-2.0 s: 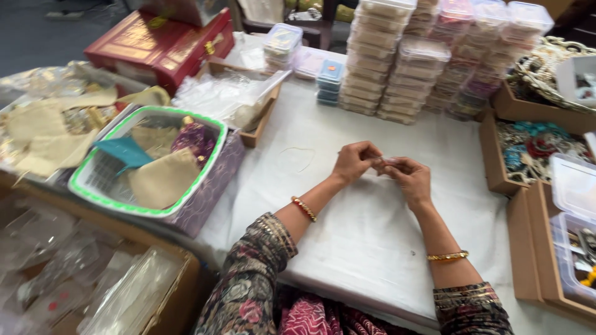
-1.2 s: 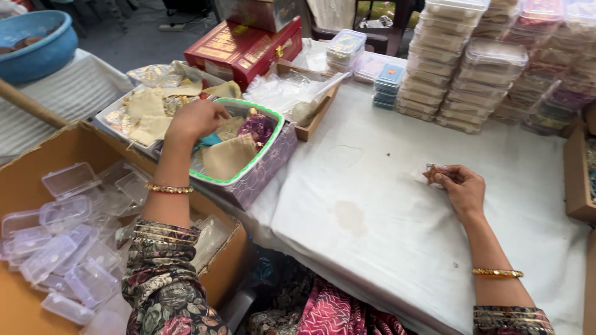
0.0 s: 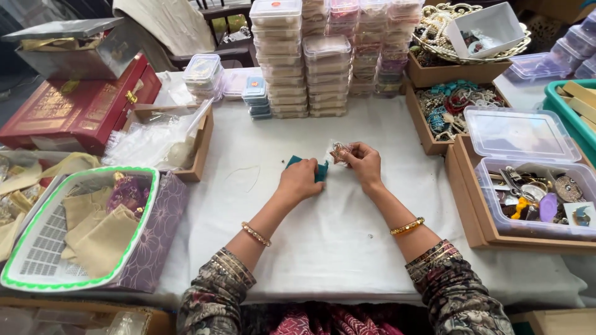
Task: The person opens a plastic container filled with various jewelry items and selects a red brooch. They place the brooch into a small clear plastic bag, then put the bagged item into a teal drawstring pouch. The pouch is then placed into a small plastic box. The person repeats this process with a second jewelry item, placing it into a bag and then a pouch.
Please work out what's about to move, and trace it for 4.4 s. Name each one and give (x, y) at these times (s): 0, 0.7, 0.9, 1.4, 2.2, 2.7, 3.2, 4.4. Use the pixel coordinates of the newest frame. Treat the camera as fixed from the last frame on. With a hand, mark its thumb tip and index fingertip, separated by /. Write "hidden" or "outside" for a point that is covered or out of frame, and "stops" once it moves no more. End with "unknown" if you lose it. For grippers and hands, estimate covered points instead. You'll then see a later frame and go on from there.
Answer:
brooch in small clear bag: (336, 153) (331, 173) (331, 173) hidden hidden hidden hidden hidden
teal drawstring pouch: (311, 168) (320, 169) (314, 161) (315, 161) (320, 166) (319, 169) (326, 162) (322, 163)
left hand: (322, 183)/(313, 174) (316, 165)/(311, 168) (320, 168)/(314, 170) (330, 170)/(325, 172) (312, 153)/(314, 155) (313, 153)/(314, 155) (323, 163)/(320, 156) (312, 154)/(312, 154)
right hand: (341, 151)/(343, 148) (331, 168)/(330, 164) (331, 166)/(329, 161) (333, 167)/(334, 147) (319, 173)/(328, 146) (322, 172)/(322, 149) (338, 160)/(337, 156) (330, 160)/(338, 154)

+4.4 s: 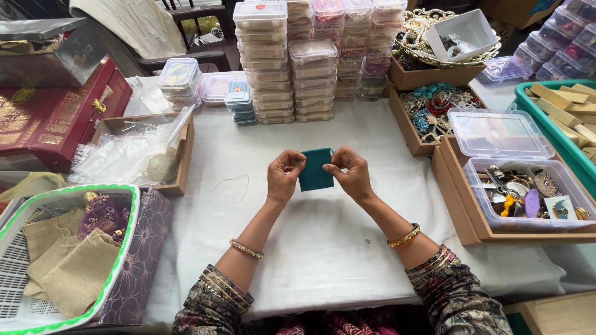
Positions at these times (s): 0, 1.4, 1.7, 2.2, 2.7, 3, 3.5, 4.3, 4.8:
teal drawstring pouch: (316, 169) (320, 175) (321, 173) (324, 171) stops
thin pale thread: (234, 183) (234, 183) (234, 183) (224, 237) (210, 309) outside outside hidden hidden
purple and gold organza pouch: (103, 216) (103, 216) (103, 216) (103, 216) (103, 216) (103, 216) (103, 216) (103, 216) (118, 246)
beige fabric pouch: (81, 272) (81, 272) (81, 272) (81, 272) (81, 272) (81, 272) (81, 272) (105, 272) (95, 271)
left hand: (305, 160)/(304, 160) (311, 173)/(311, 163) (280, 157)/(282, 152) (257, 173)/(256, 172) (258, 197)/(261, 197) outside/(175, 332) (81, 272)/(82, 266) (104, 260)/(105, 236) (96, 247)/(116, 224)

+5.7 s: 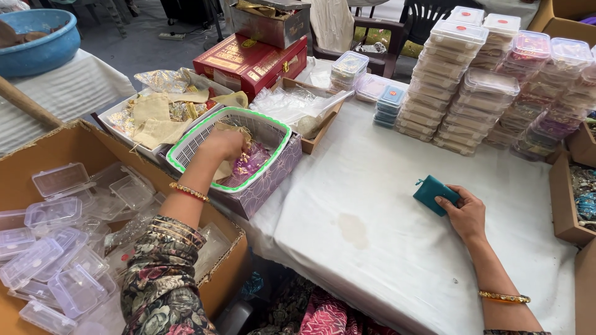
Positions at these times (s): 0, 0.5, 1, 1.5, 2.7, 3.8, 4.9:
teal drawstring pouch: (435, 195) (436, 196) (436, 196) (438, 193) (438, 189) (447, 193) (414, 209)
small clear hinged plastic box: hidden hidden hidden hidden (116, 244) (412, 195) (414, 203)
purple and gold organza pouch: (249, 162) (250, 162) (238, 155) stops
left hand: (235, 154)/(248, 153) (251, 143)/(255, 139) (222, 142)/(221, 141) (128, 277)/(135, 255) (116, 253)/(99, 232) (377, 200)/(395, 198) (402, 203)/(399, 200)
right hand: (435, 198)/(442, 187) (435, 199)/(443, 188) (436, 199)/(443, 187) (440, 199)/(449, 191) (440, 198)/(452, 190) (455, 199)/(463, 190) (424, 205)/(428, 199)

